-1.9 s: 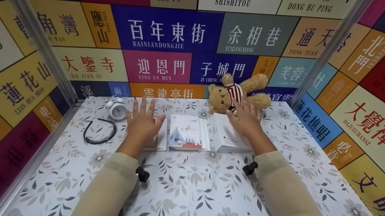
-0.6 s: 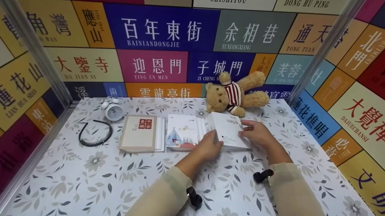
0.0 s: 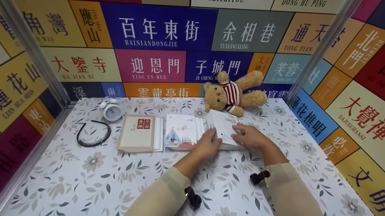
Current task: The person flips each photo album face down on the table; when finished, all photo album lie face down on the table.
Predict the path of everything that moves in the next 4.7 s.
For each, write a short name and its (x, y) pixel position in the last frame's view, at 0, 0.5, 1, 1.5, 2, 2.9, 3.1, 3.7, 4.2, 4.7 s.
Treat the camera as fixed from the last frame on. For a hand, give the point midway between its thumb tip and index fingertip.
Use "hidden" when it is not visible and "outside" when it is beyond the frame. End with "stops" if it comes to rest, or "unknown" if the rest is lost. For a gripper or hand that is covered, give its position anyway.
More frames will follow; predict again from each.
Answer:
left hand: (221, 129) (221, 125) (221, 119) (226, 119) (223, 127) (223, 131) (220, 127) (187, 114) (162, 114) (169, 123)
right hand: (235, 127) (228, 119) (229, 113) (234, 112) (240, 112) (245, 123) (244, 117) (214, 111) (198, 112) (198, 120)

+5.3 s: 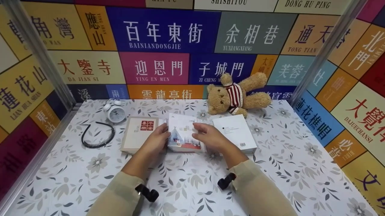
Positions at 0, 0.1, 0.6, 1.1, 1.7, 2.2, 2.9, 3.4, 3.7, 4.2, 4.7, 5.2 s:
left hand: (172, 125) (173, 122) (177, 114) (182, 120) (184, 121) (182, 128) (174, 123) unknown
right hand: (196, 127) (195, 126) (191, 119) (195, 115) (196, 117) (207, 115) (210, 117) (209, 119) (206, 117) (184, 119) (160, 122) (154, 129)

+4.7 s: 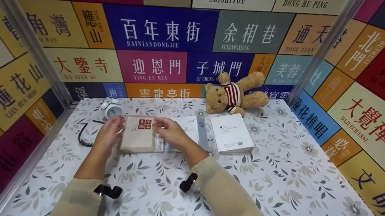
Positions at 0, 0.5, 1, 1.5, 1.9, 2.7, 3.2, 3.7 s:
beige photo album with red characters: (141, 134) (141, 134) (139, 133) (141, 127) (144, 125) (146, 127) (145, 130) (141, 134)
left hand: (124, 115) (126, 121) (126, 121) (135, 112) (142, 116) (144, 119) (135, 123) (125, 122)
right hand: (157, 121) (152, 127) (149, 130) (148, 120) (152, 115) (158, 119) (165, 116) (165, 117)

